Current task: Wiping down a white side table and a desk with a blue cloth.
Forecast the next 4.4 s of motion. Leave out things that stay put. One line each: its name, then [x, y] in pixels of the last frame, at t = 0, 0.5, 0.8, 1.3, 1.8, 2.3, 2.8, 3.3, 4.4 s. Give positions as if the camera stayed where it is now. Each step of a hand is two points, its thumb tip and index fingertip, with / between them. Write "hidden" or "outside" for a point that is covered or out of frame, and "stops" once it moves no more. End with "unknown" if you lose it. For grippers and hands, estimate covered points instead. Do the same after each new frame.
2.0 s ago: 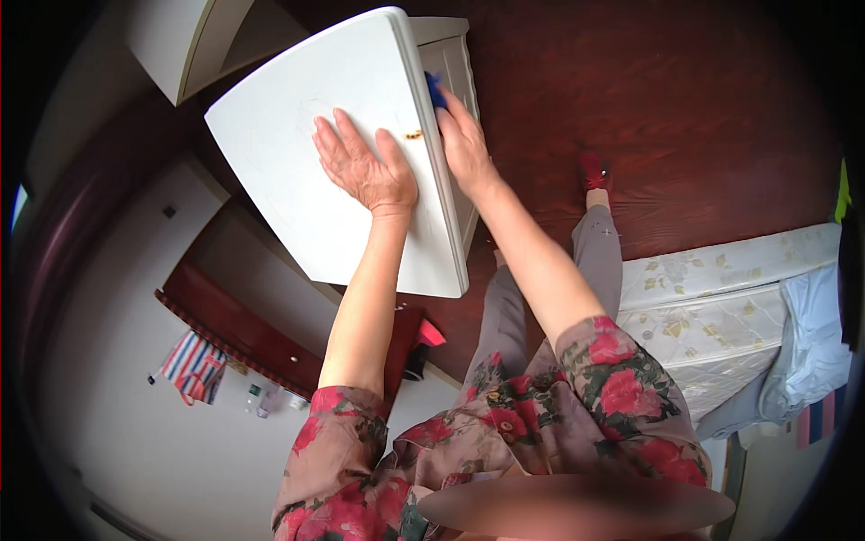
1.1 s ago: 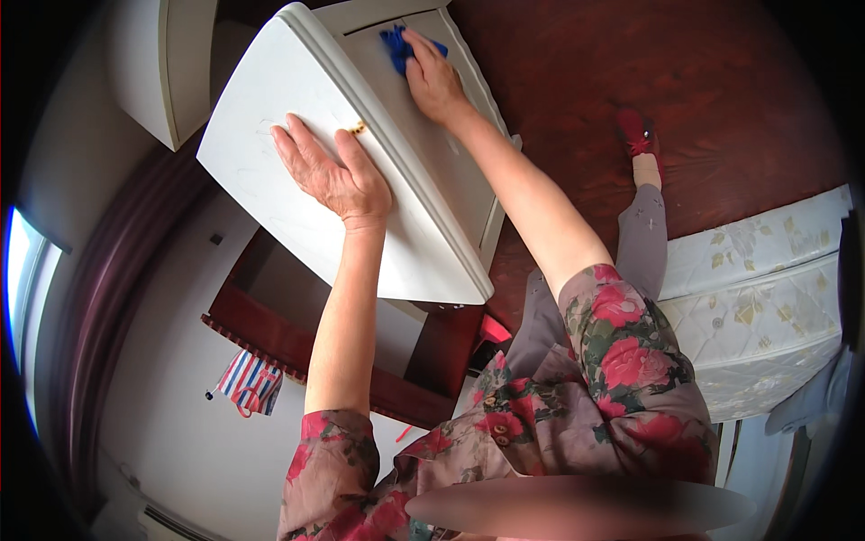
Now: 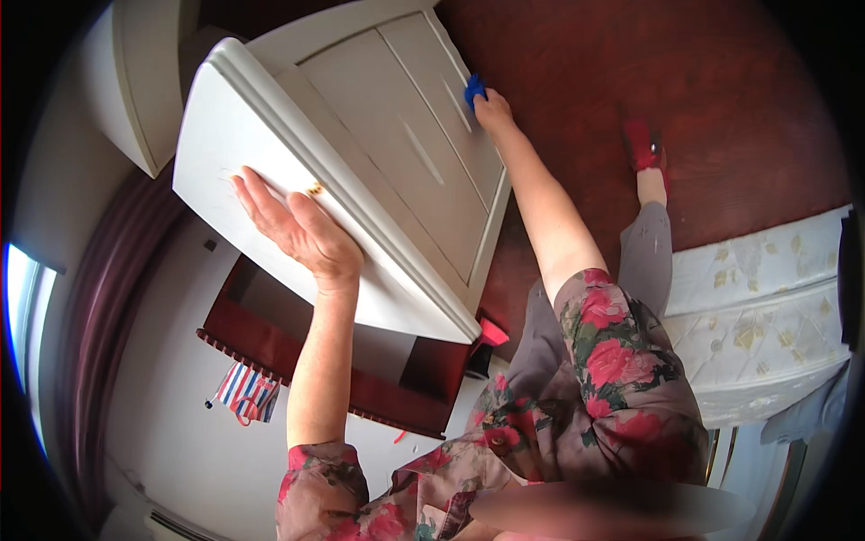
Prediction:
blue cloth: [474, 91] [461, 59] [418, 7] [313, 16] [412, 144] [516, 318] [503, 194] [496, 185] [403, 242]
white side table: [351, 169] [351, 169] [351, 169] [351, 169] [351, 169] [351, 169] [370, 136] [379, 124] [374, 236]
left hand: [297, 196]/[249, 170] [314, 192]/[262, 171] [333, 185]/[274, 164] [356, 174]/[284, 155] [362, 156]/[286, 140] [370, 165]/[305, 138] [435, 285]/[441, 278] [450, 261]/[476, 249] [416, 305]/[417, 287]
right hand: [479, 95]/[483, 94] [460, 50]/[463, 45] [412, 2]/outside outside/[292, 0] [397, 150]/[407, 126] [508, 291]/[517, 281] [471, 162]/[487, 139] [447, 171]/[476, 162] [358, 236]/[383, 212]

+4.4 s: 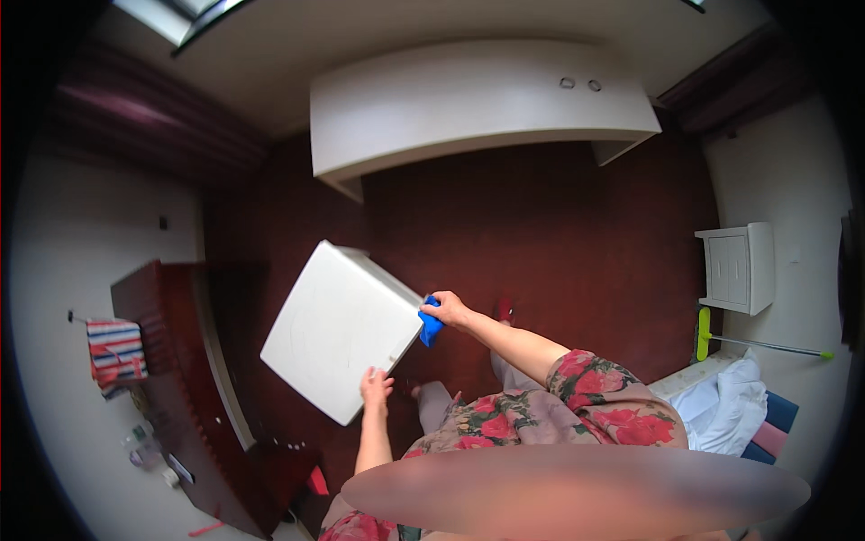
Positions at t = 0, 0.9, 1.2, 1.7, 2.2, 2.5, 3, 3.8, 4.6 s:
blue cloth: [430, 321] [495, 161] [497, 138] [534, 153] [542, 142] [532, 155] [484, 283] [403, 405] [332, 472]
black hair ties: [581, 84] [581, 84] [581, 84] [575, 90] [580, 102] [562, 115] [483, 205] [381, 308] [332, 389]
left hand: [379, 370]/[369, 367] [488, 145]/[490, 149] [491, 124]/[490, 132] [524, 141]/[522, 152] [530, 135]/[529, 143] [522, 146]/[518, 154] [467, 292]/[468, 283] [380, 427]/[392, 399] [316, 486]/[325, 465]
right hand: [418, 308]/[425, 308] [512, 141]/[512, 145] [568, 111]/[569, 112] [567, 95]/[568, 91] [585, 111]/[586, 111] [566, 117]/[569, 117] [479, 200]/[479, 195] [383, 293]/[383, 285] [335, 370]/[335, 363]

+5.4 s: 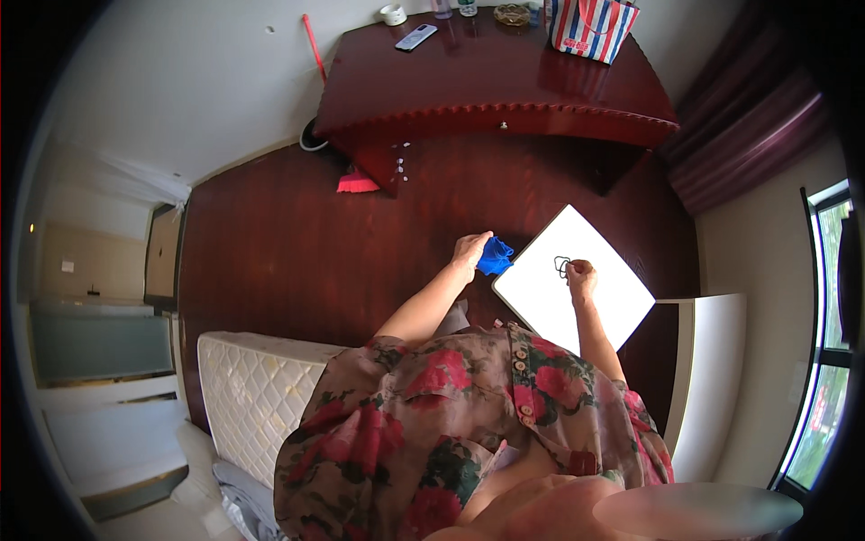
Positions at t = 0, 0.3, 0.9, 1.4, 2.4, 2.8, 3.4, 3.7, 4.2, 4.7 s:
blue cloth: [493, 256] [484, 219] [507, 153] [521, 192] [528, 214] [528, 215] [527, 206] [517, 167] [521, 221] [599, 393]
black hair ties: [562, 266] [556, 252] [534, 242] [552, 254] [547, 240] [557, 167] [546, 155] hidden hidden hidden
dark red wooden drawer: [503, 123] [503, 123] [494, 128] [504, 152] [510, 162] [509, 160] [514, 158] [508, 136] [503, 125] [503, 125]
left hand: [490, 230]/[491, 239] [487, 200]/[488, 195] [509, 134]/[510, 141] [512, 169]/[517, 175] [521, 188]/[525, 195] [522, 190]/[525, 196] [518, 176]/[520, 186] [513, 140]/[514, 151] [530, 193]/[526, 203] [613, 385]/[608, 385]
right hand: [568, 264]/[570, 264] [560, 244]/[563, 244] [544, 236]/[546, 238] [558, 245]/[559, 246] [553, 229]/[555, 230] [558, 160]/[564, 161] [535, 293]/[535, 291] [529, 290]/[532, 289] [555, 327]/[558, 326] [602, 402]/[613, 400]

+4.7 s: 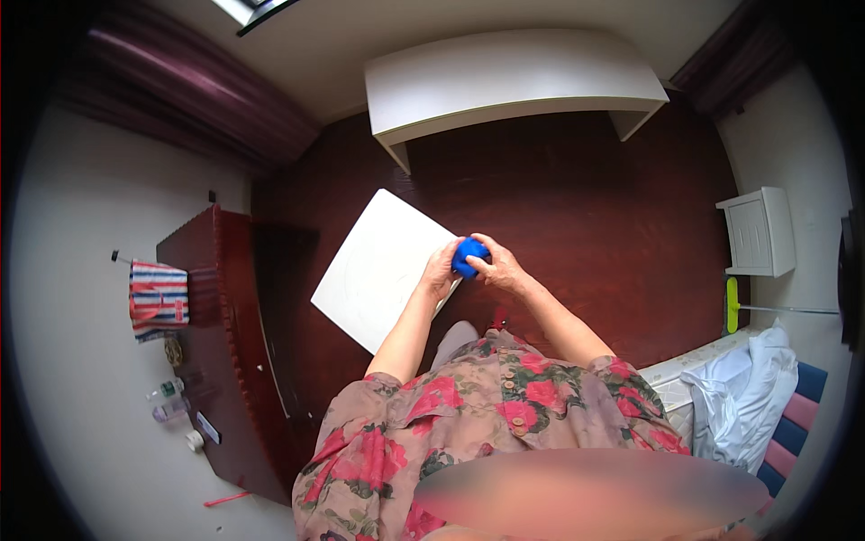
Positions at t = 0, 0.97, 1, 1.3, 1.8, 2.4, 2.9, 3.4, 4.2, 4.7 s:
blue cloth: [469, 257] [544, 118] [544, 112] [534, 89] [508, 67] [501, 73] [418, 65] [381, 69] [382, 93] [385, 109]
left hand: [457, 241]/[465, 241] [531, 115]/[524, 114] [528, 110]/[521, 110] [489, 105]/[482, 110] [477, 106]/[471, 113] [413, 108]/[391, 109] [415, 107]/[393, 107] [419, 107]/[397, 106] [418, 109]/[395, 108] [376, 125]/[360, 133]
right hand: [471, 258]/[476, 235] [552, 107]/[553, 113] [555, 101]/[556, 105] [534, 75]/[536, 81] [527, 54]/[532, 53] [497, 87]/[496, 71] [424, 73]/[418, 64] [386, 77]/[378, 70] [391, 95]/[378, 95] [392, 118]/[380, 116]

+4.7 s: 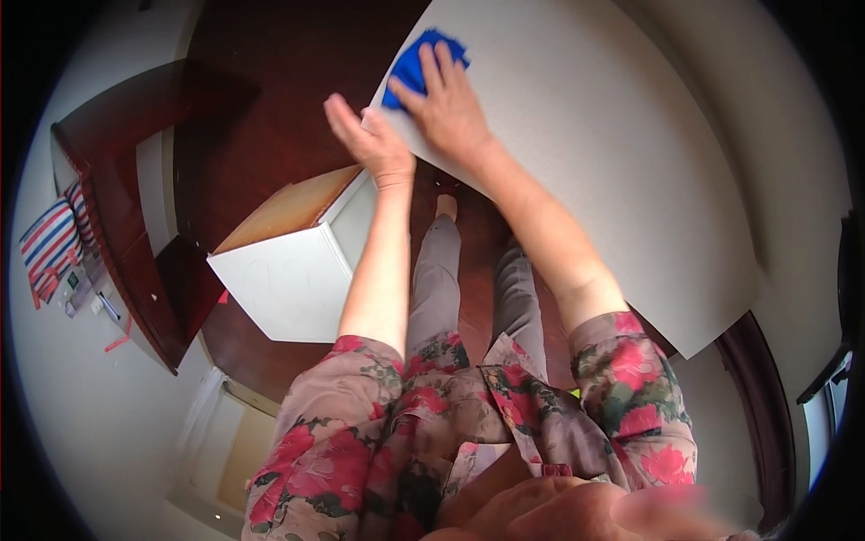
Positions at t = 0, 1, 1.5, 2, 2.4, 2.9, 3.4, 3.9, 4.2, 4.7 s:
blue cloth: [423, 68] [584, 242] [532, 155] [508, 68] [663, 93] [642, 61] [559, 108] [612, 276] [579, 249] [641, 295]
left hand: [373, 108]/[336, 98] [410, 80]/[370, 61] [418, 75]/[374, 60] [418, 77]/[376, 61] [417, 80]/[375, 65] [415, 78]/[373, 63] [412, 79]/[371, 64] [410, 70]/[364, 58] [578, 147]/[568, 105] [616, 174]/[610, 135]
right hand: [420, 101]/[400, 79] [556, 250]/[578, 232] [521, 182]/[520, 156] [496, 92]/[492, 65] [642, 106]/[648, 81] [646, 64]/[653, 50] [539, 129]/[545, 111] [589, 276]/[606, 267] [559, 259]/[570, 252] [629, 294]/[638, 293]

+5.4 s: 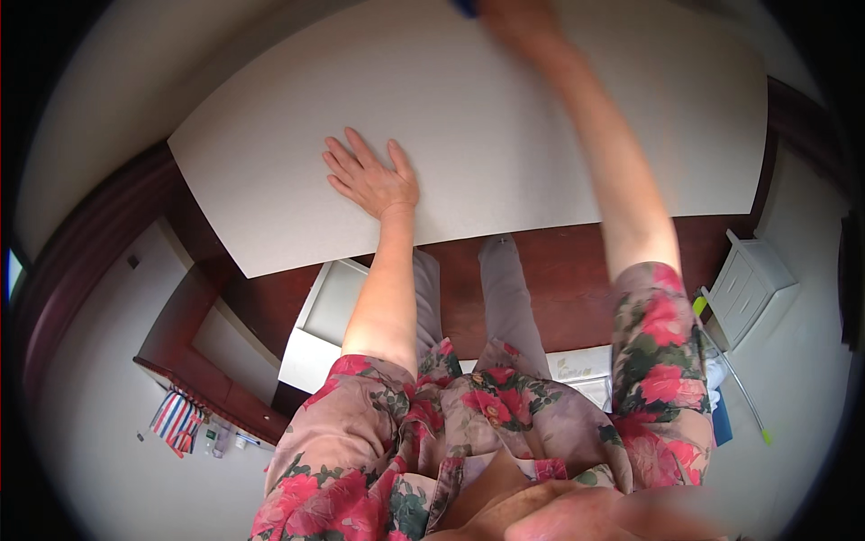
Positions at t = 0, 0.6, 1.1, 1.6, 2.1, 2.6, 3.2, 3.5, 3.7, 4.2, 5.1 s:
blue cloth: [466, 7] outside [542, 5] [572, 92] [580, 181] [730, 124] [741, 140] [745, 147] [748, 151] [711, 59] [623, 206]
left hand: [393, 143]/[344, 130] [397, 145]/[350, 131] [392, 145]/[345, 132] [391, 142]/[345, 130] [468, 94]/[423, 67] [569, 29]/outside [550, 34]/[505, 3] [554, 38]/[507, 6] [555, 38]/[506, 6] [563, 39]/[515, 8] [590, 26]/outside
right hand: [480, 0]/outside outside [543, 23]/outside [549, 115]/[546, 87] [578, 195]/[581, 173] [704, 118]/[714, 103] [734, 36]/[734, 23] [748, 78]/[755, 69] [740, 154]/[750, 144] [699, 76]/[700, 60] [608, 212]/[630, 204]

